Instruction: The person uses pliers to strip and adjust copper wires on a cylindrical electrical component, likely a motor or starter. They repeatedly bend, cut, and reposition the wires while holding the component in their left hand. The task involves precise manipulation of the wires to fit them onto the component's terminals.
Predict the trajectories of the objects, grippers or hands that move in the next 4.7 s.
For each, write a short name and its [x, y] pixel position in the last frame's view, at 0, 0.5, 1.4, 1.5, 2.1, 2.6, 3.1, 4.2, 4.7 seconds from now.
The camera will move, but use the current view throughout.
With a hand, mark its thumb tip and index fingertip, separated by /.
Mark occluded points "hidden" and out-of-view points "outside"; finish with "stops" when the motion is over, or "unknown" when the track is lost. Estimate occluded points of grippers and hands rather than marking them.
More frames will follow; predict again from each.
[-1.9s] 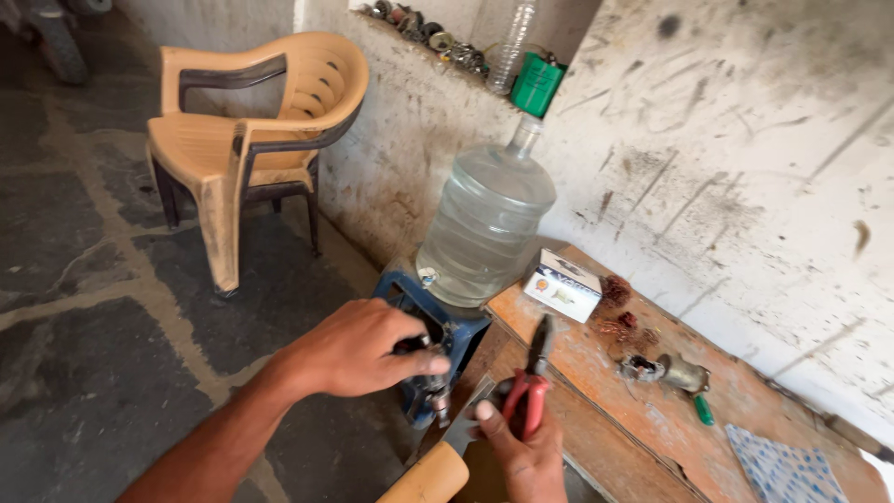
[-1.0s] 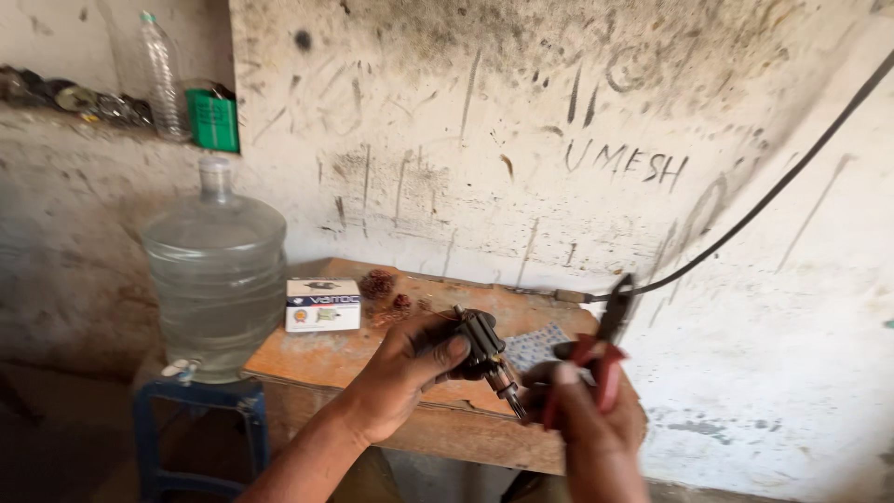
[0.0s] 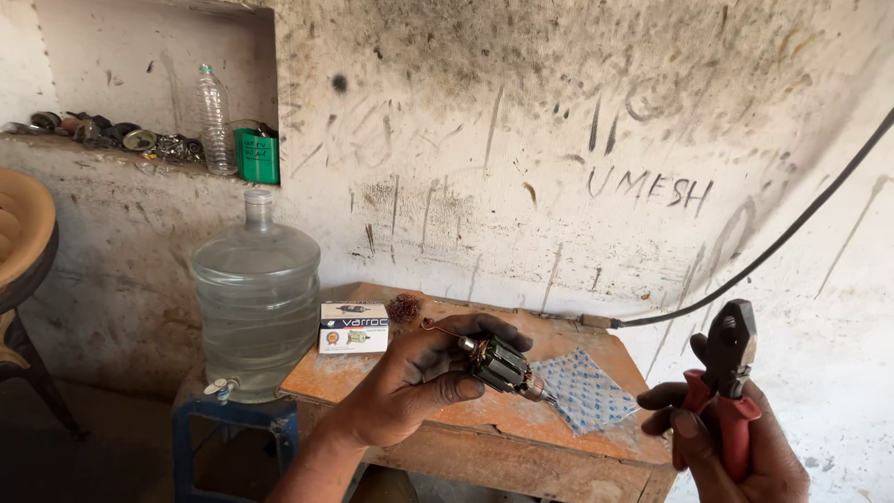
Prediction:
motor armature with copper wires: [501, 366] [469, 362] [492, 373] [493, 377] [493, 384] [487, 376] [489, 377] [489, 374] [490, 366]
red-handled pliers: [721, 394] [676, 419] [565, 418] [564, 421] [554, 435] [544, 429] [580, 424] [557, 435] [549, 428]
left hand: [478, 385]/[506, 333] [427, 356]/[478, 308] [464, 344]/[509, 328] [462, 347]/[508, 330] [468, 352]/[508, 351] [471, 339]/[503, 358] [459, 343]/[515, 334] [460, 366]/[500, 331] [469, 354]/[502, 326]
right hand: [688, 408]/[702, 363] [677, 407]/[674, 362] [568, 432]/[564, 376] [566, 435]/[565, 377] [555, 431]/[557, 386] [541, 439]/[536, 390] [588, 427]/[591, 372] [570, 451]/[571, 390] [549, 450]/[560, 373]

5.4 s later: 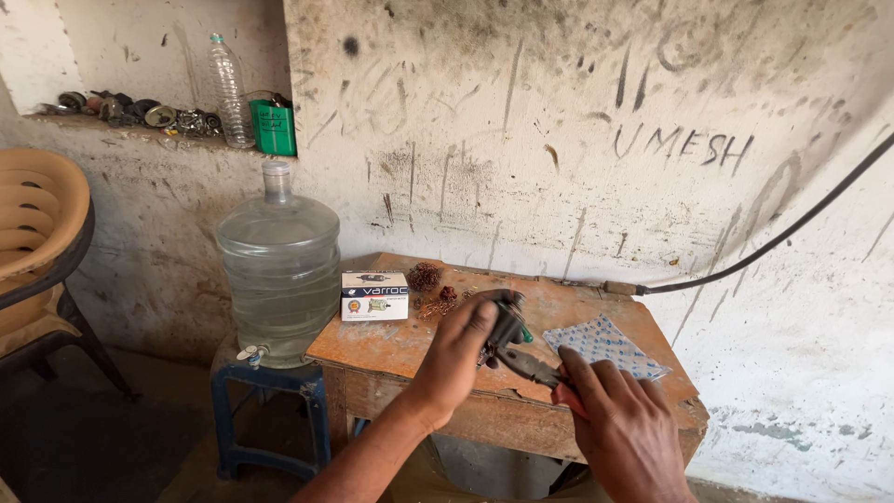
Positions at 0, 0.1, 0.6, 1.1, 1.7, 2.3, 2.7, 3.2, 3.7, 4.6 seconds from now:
motor armature with copper wires: [501, 328] [489, 331] [481, 326] [478, 323] [495, 317] [441, 308] [443, 318] [466, 313] [494, 327] [497, 334]
red-handled pliers: [553, 380] [565, 369] [694, 422] [561, 364] [552, 406] [577, 351] [545, 380] [539, 393] [545, 401] [523, 404]
left hand: [486, 306]/[515, 304] [477, 297]/[504, 312] [469, 289]/[496, 306] [466, 290]/[494, 291] [506, 323]/[518, 300] [422, 269]/[455, 274] [433, 284]/[463, 284] [476, 323]/[491, 304] [483, 325]/[512, 326] [492, 314]/[490, 348]
right hand: [559, 385]/[566, 346] [575, 382]/[576, 336] [639, 388]/[683, 360] [581, 384]/[570, 328] [594, 402]/[567, 349] [593, 390]/[564, 359] [539, 417]/[539, 391] [539, 433]/[552, 393] [542, 426]/[558, 394] [510, 426]/[547, 431]

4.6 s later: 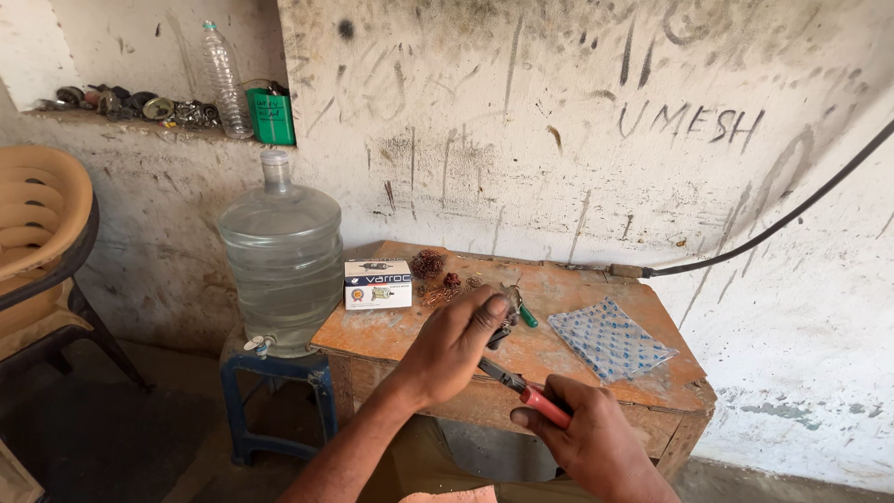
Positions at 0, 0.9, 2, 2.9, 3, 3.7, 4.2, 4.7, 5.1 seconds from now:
motor armature with copper wires: [499, 321] [470, 320] [475, 330] [474, 330] [460, 317] [430, 300] [431, 291] [440, 296] [458, 305]
red-handled pliers: [527, 391] [572, 355] [548, 387] [537, 385] [548, 374] [554, 382] [545, 388] [551, 386] [532, 407]
left hand: [494, 302]/[492, 336] [448, 266]/[489, 289] [440, 299]/[486, 301] [462, 275]/[497, 309] [444, 267]/[483, 289] [409, 268]/[456, 255] [460, 296]/[470, 272] [473, 305]/[482, 275] [486, 319]/[493, 288]
right hand: [513, 414]/[551, 419] [573, 384]/[584, 351] [546, 406]/[569, 385] [530, 407]/[537, 410] [541, 400]/[547, 400] [545, 414]/[561, 378] [539, 414]/[552, 381] [546, 411]/[567, 382] [536, 437]/[528, 435]

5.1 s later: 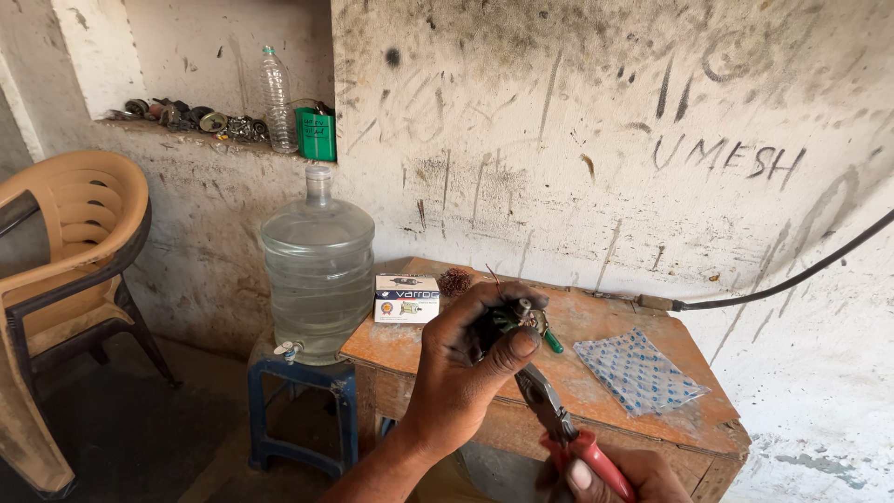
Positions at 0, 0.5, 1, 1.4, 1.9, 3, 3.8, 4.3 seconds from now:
motor armature with copper wires: [504, 324] [514, 338] [517, 338] [508, 375] [491, 319] [497, 348] [501, 358] [540, 389]
red-handled pliers: [563, 433] [561, 445] [560, 447] [546, 453] [583, 406] [569, 418] [566, 427] [601, 435]
left hand: [533, 339]/[538, 310] [545, 355]/[557, 321] [550, 344]/[564, 333] [548, 407]/[557, 377] [475, 281]/[503, 285] [501, 367]/[510, 326] [495, 376]/[506, 331] [547, 345]/[577, 374]
right hand: [566, 463]/[557, 462] [570, 455]/[564, 465] [578, 447]/[572, 461] [544, 461]/[554, 463] [571, 433]/[578, 430] [550, 448]/[569, 431] [550, 447]/[574, 431] [601, 449]/[632, 429]

